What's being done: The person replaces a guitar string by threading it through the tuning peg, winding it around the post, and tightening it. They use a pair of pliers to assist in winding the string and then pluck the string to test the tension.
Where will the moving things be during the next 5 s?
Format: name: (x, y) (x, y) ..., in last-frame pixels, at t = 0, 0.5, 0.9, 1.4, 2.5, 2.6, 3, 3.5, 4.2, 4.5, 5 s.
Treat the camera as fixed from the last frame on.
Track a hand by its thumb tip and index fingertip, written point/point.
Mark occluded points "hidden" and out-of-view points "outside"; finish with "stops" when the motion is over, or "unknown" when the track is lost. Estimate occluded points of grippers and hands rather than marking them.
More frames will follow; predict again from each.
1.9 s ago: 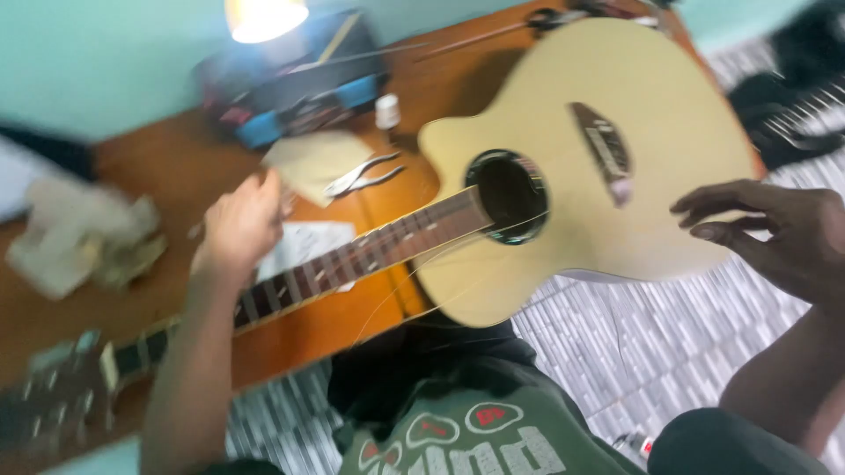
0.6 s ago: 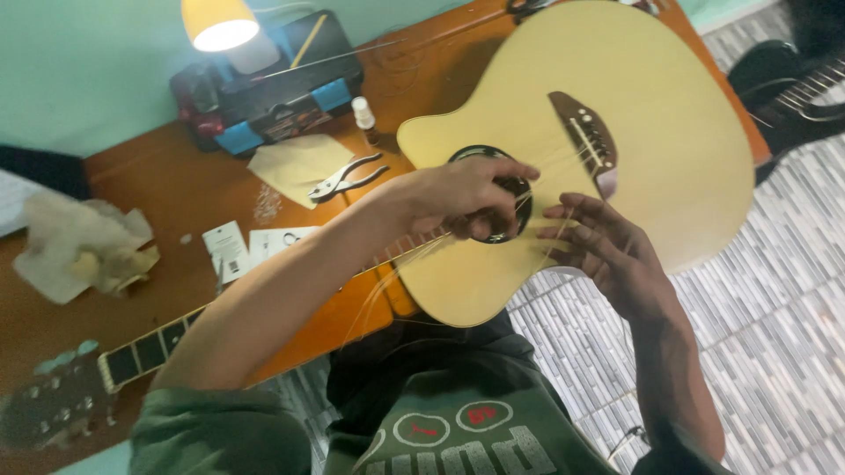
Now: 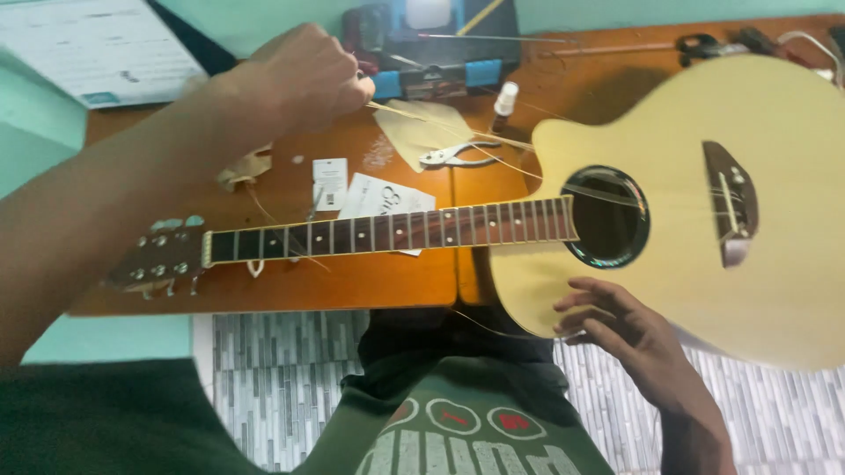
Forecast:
crumpled white and yellow cloths: (246, 166) (246, 166) (246, 166) (246, 166) (246, 166) (246, 166) (246, 166) (246, 166) (246, 166) (207, 137) (223, 146)
bunch of thin guitar strings: (429, 123) (418, 165) (429, 170) (420, 173) (358, 164) (360, 162) (378, 162) (379, 164) (392, 168) (369, 152) (381, 156)
left hand: (328, 82)/(335, 92) (312, 144)/(306, 101) (344, 168)/(333, 159) (303, 129)/(313, 123) (186, 100)/(229, 13) (231, 112)/(218, 14) (224, 90)/(225, 62) (176, 89)/(182, 65) (147, 108)/(145, 109) (150, 103)/(146, 100) (170, 111)/(164, 114)
right hand: (587, 322)/(568, 285) (615, 356)/(588, 303) (523, 240)/(510, 167) (464, 102)/(454, 98) (332, 154)/(312, 102) (326, 131)/(308, 101) (339, 81)/(332, 94) (322, 85)/(318, 90) (320, 112)/(317, 114) (229, 199)/(209, 174) (243, 152)/(205, 153)

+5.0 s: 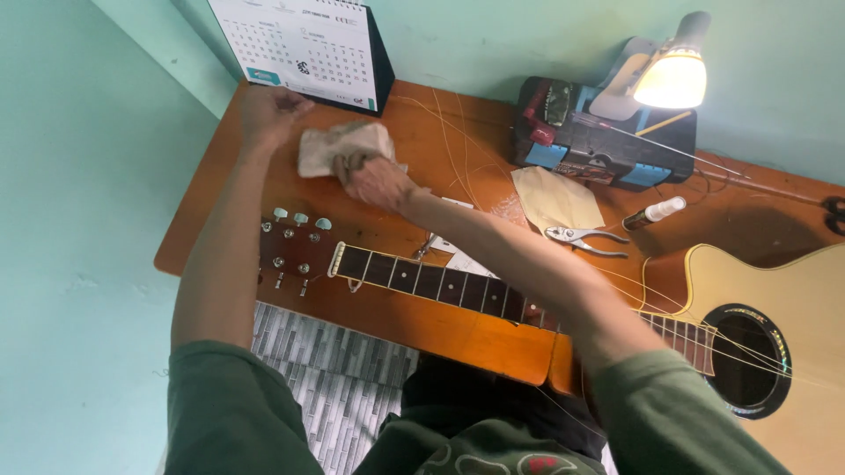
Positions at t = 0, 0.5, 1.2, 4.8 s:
crumpled white and yellow cloths: (346, 152) (352, 117) (388, 158) (447, 202)
bunch of thin guitar strings: (475, 201) (496, 223) (662, 265) (662, 265)
left hand: (314, 106)/(308, 107) (322, 116)/(316, 115) (222, 180)/(210, 156) (305, 240)/(298, 224)
right hand: (368, 166)/(336, 156) (377, 140)/(377, 118) (404, 187)/(384, 157) outside

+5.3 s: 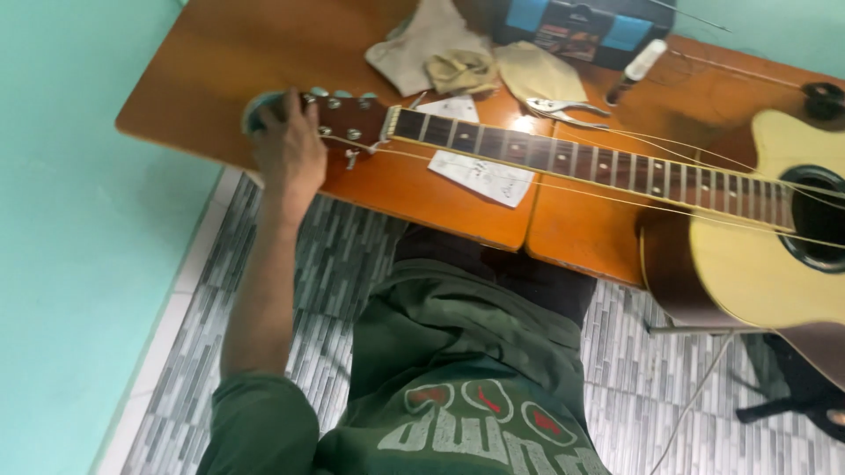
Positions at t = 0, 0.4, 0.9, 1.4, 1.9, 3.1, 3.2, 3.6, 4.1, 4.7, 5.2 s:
thick bronze guitar string: (581, 193) (571, 181) (431, 200) (363, 144) (354, 123) (362, 125) (362, 123) (364, 127) (362, 126) (362, 129) (481, 145)
left hand: (309, 110)/(293, 96) (305, 107)/(278, 82) (389, 211)/(419, 182) (342, 167)/(357, 160) (307, 136)/(321, 129) (334, 139)/(341, 131) (335, 139)/(342, 131) (336, 138)/(344, 131) (336, 138)/(342, 130) (342, 134)/(334, 131) (346, 131)/(337, 137)

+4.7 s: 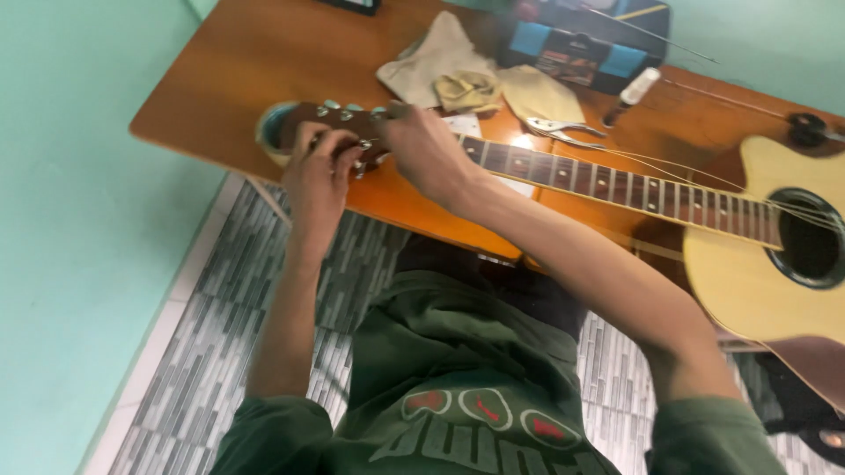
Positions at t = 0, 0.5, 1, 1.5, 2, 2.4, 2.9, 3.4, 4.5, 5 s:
thick bronze guitar string: (375, 141) (489, 160) (563, 176) (567, 163) (563, 167) (563, 162) (539, 128) (523, 135) (497, 122) (503, 126)
left hand: (355, 146)/(348, 143) (359, 143)/(350, 149) (353, 145)/(342, 155) (346, 153)/(336, 160) (346, 151)/(334, 160) (348, 152)/(335, 161) (352, 151)/(344, 161) (357, 145)/(346, 155) (359, 144)/(351, 164) (336, 122)/(357, 155)
right hand: (401, 138)/(391, 144) (507, 139)/(539, 125) (687, 218)/(801, 146) (775, 159)/(737, 130) (796, 175)/(748, 140) (760, 159)/(718, 129) (584, 100)/(565, 83) (499, 90)/(491, 74) (450, 84)/(445, 65) (453, 83)/(450, 67)

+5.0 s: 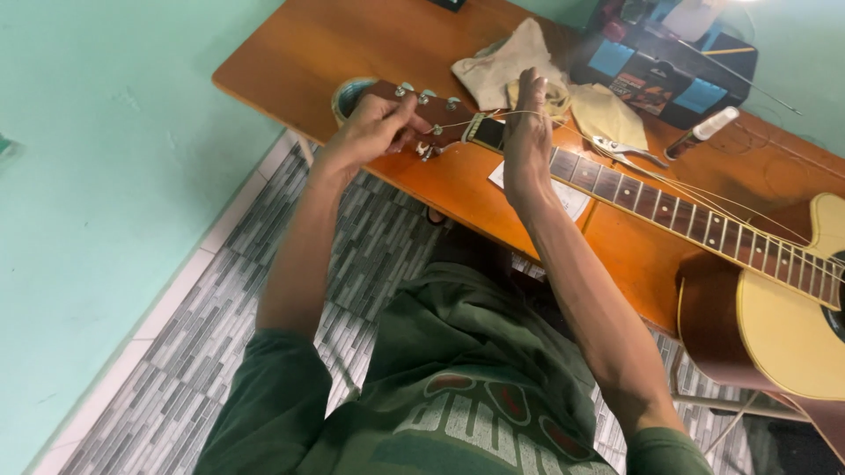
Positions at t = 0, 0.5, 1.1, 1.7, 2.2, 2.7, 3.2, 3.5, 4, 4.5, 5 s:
thick bronze guitar string: (578, 133) (579, 132) (652, 170) (638, 181) (636, 185) (634, 183) (636, 176) (629, 175) (640, 186) (622, 184) (629, 185)
left hand: (419, 100)/(428, 136) (433, 132)/(430, 138) (418, 128)/(410, 128) (413, 127)/(404, 130) stops
right hand: (542, 82)/(535, 69) (542, 81)/(533, 69) (670, 145)/(630, 117) (770, 179)/(736, 152) (808, 196)/(764, 164) (805, 192)/(762, 161) (699, 146)/(679, 122) (697, 151)/(671, 123) (821, 195)/(765, 162) (787, 192)/(754, 160) (730, 201)/(731, 181)

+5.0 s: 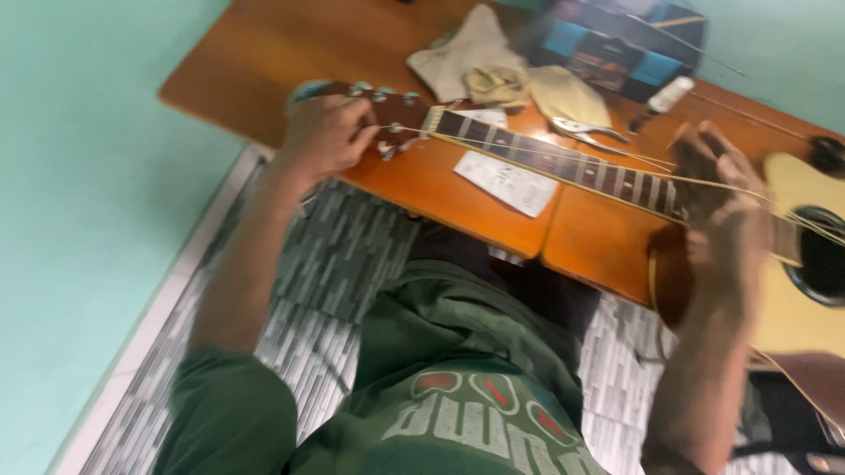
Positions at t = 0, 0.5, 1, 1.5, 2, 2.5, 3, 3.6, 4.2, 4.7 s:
thick bronze guitar string: (594, 164) (588, 177) (615, 212) (614, 231) (618, 216) (619, 213) (622, 221) (624, 216) (628, 228) (628, 223)
left hand: (377, 123)/(363, 127) (375, 125)/(362, 127) (377, 128)/(366, 128) (376, 129)/(365, 128) (384, 143)/(368, 153) (387, 146)/(405, 160) (391, 149)/(398, 170) (382, 152)/(399, 165) (385, 151)/(400, 162) (391, 150)/(396, 171)
right hand: (693, 170)/(692, 150) (684, 178)/(670, 163) (479, 193)/(488, 155) (414, 133)/(407, 119) (413, 128)/(401, 121) stops

